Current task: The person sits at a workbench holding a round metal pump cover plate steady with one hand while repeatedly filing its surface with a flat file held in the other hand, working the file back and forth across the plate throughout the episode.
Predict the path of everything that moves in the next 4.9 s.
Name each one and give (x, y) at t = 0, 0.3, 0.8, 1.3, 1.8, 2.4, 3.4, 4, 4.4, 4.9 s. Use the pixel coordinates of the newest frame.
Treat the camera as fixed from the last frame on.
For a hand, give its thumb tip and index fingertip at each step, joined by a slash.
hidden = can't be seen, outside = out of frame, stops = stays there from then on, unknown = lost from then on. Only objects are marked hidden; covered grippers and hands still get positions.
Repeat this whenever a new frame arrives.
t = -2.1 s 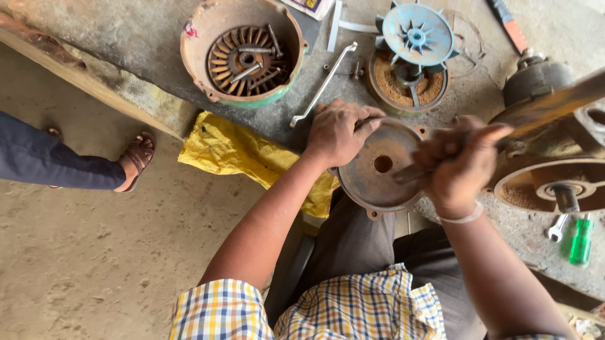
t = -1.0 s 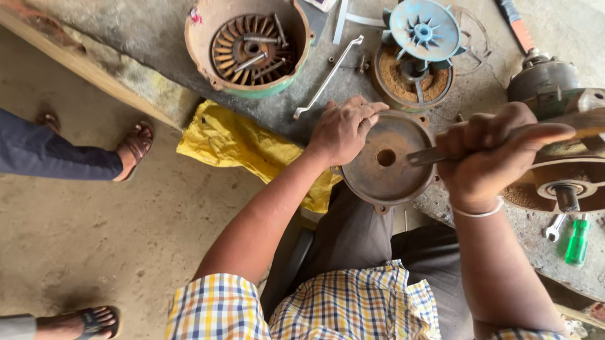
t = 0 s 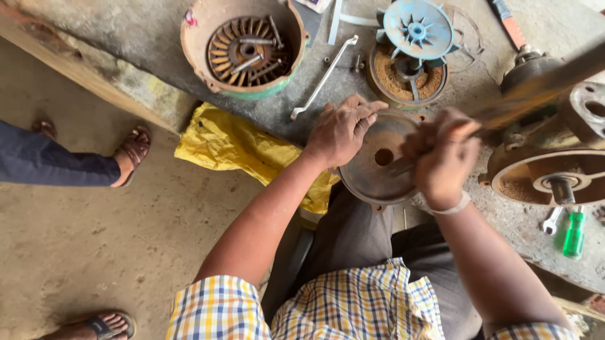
long rusty flat metal file: (506, 111) (526, 129) (502, 126) (525, 151) (529, 142) (501, 118) (530, 125) (507, 115) (503, 116) (514, 124)
left hand: (372, 117)/(384, 106) (373, 115)/(383, 104) (369, 116)/(380, 106) (353, 122)/(360, 103) (369, 112)/(362, 110) (371, 113)/(369, 107) stops
right hand: (487, 119)/(447, 140) (499, 129)/(451, 146) (482, 133)/(440, 148) (561, 175)/(474, 161) (557, 151)/(469, 155) (487, 114)/(443, 138) (512, 120)/(457, 137) (490, 115)/(447, 132) (488, 113)/(444, 133) (493, 132)/(452, 144)

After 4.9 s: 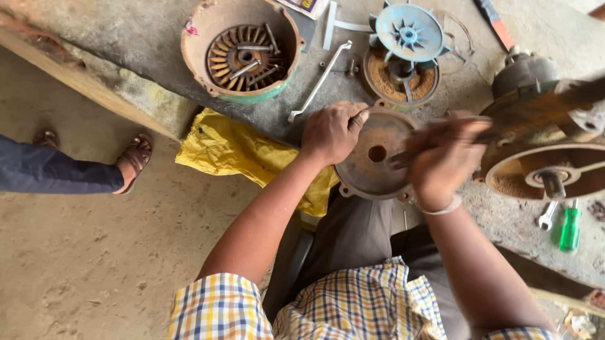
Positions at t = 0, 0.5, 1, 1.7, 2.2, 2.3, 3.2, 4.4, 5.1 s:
long rusty flat metal file: (506, 124) (528, 139) (528, 141) (526, 157) (514, 154) (524, 155) (514, 172) (514, 156) (519, 114)
left hand: (367, 112)/(366, 107) (367, 109)/(365, 104) (364, 111)/(362, 108) (364, 112)/(363, 108) (365, 110)/(363, 107) (365, 110)/(364, 106) (365, 112)/(363, 108) (369, 111)/(367, 107) (368, 113)/(351, 90)
right hand: (486, 132)/(447, 144) (506, 130)/(457, 144) (441, 136)/(443, 138) (506, 150)/(459, 154) (494, 154)/(449, 159) (516, 150)/(464, 160) (482, 167)/(458, 167) (480, 140)/(447, 156) (539, 138)/(481, 126)

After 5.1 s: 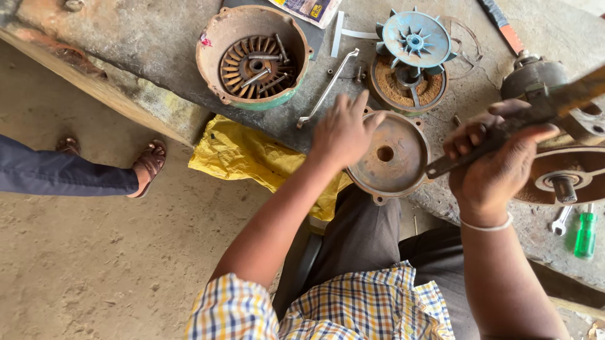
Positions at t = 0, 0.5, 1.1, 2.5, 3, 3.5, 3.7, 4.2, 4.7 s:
long rusty flat metal file: (529, 117) (506, 135) (512, 129) (503, 110) (507, 115) (510, 121) (499, 118) (522, 142) (512, 118)
round metal pump cover plate: (385, 154) (383, 153) (380, 151) (380, 148) (382, 147) (382, 148) (383, 149) (380, 144) (373, 147)
left hand: (376, 117)/(359, 95) (371, 111)/(369, 106) (369, 110)/(369, 102) (370, 106)/(370, 100) (371, 107)/(370, 101) (371, 108)/(372, 101) (373, 107)/(372, 102) (359, 120)/(356, 98) (363, 107)/(350, 113)
right hand: (551, 141)/(490, 129) (519, 127)/(469, 143) (489, 130)/(449, 141) (477, 111)/(445, 121) (488, 113)/(448, 127) (481, 114)/(451, 131) (472, 123)/(450, 133) (512, 130)/(473, 146) (519, 111)/(472, 137)

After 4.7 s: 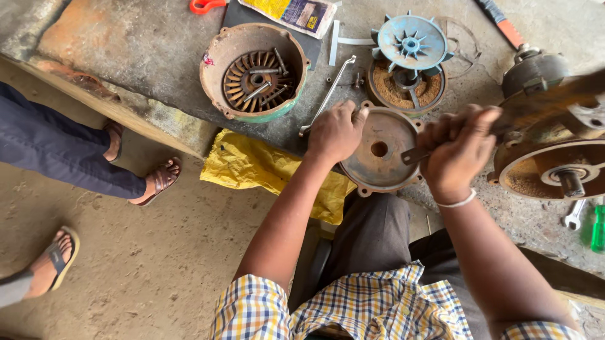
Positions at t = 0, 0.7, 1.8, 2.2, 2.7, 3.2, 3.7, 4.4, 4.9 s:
long rusty flat metal file: (515, 113) (516, 122) (504, 100) (488, 94) (490, 102) (504, 108) (515, 106) (526, 84) (519, 76)
left hand: (366, 110)/(354, 117) (364, 113)/(359, 114) (364, 108)/(357, 105) stops
right hand: (521, 106)/(476, 135) (488, 109)/(454, 133) (482, 97)/(445, 119) (476, 106)/(439, 123) (463, 108)/(435, 130) (479, 107)/(448, 122) (488, 101)/(454, 120) (480, 91)/(448, 112) (487, 77)/(450, 110)

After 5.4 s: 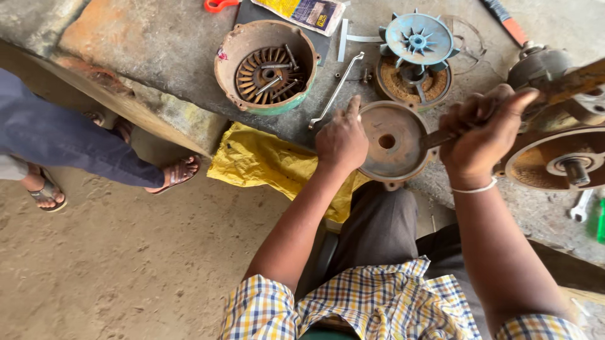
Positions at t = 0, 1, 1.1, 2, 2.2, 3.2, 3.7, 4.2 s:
long rusty flat metal file: (534, 100) (516, 94) (497, 84) (488, 88) (493, 96) (478, 85) (488, 82) (502, 81)
left hand: (359, 116)/(353, 93) (366, 106)/(362, 101) (366, 104)/(361, 99) (366, 103)/(363, 99) (366, 103)/(363, 98) (363, 110)/(361, 100) stops
right hand: (529, 99)/(481, 122) (489, 80)/(455, 109) (474, 86)/(448, 105) (461, 97)/(440, 101) (489, 89)/(448, 112) (488, 87)/(454, 107) (471, 81)/(448, 97) (482, 79)/(449, 104)

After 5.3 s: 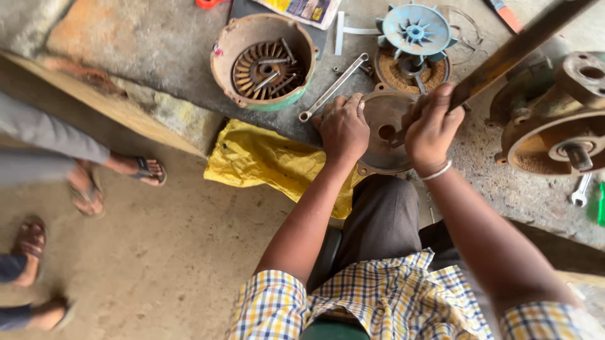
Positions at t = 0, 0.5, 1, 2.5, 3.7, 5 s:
long rusty flat metal file: (492, 71) (532, 98) (505, 86) (471, 70) (500, 76) (491, 81)
left hand: (361, 105)/(359, 97) (349, 118)/(340, 105) (351, 101)/(349, 97) (354, 98)/(351, 92) stops
right hand: (465, 83)/(439, 101) (519, 87)/(482, 115) (513, 76)/(470, 99) (469, 71)/(434, 94) (488, 62)/(451, 93) (475, 67)/(444, 91)

